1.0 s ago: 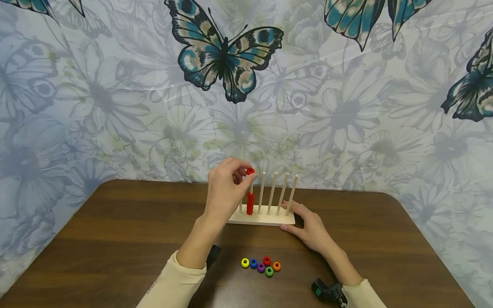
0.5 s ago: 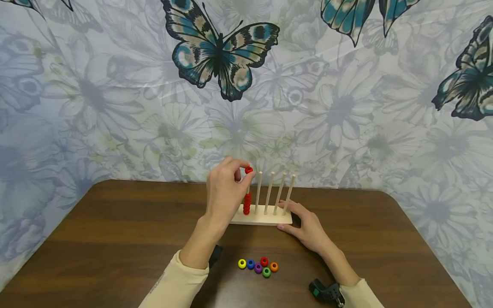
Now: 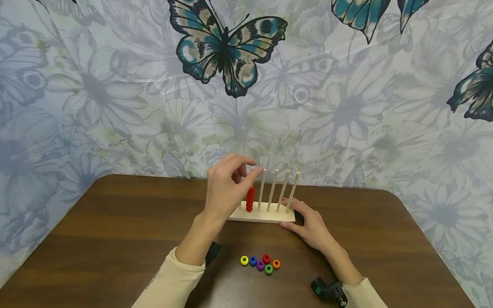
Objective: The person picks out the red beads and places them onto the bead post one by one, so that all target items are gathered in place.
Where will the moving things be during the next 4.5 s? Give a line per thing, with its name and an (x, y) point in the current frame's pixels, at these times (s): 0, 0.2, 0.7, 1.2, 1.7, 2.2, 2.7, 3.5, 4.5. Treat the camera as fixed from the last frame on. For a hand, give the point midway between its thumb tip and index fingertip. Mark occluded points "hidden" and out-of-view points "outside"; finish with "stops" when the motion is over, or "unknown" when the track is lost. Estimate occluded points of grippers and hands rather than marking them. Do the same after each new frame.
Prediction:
red bead: (267, 258) (267, 258) (267, 258) (267, 258) (267, 255) (267, 251) (267, 221) (252, 162) (248, 186)
left hand: (253, 169) (257, 178) (269, 219) (264, 251) (262, 260) (260, 254) (263, 224) (249, 163) (245, 164)

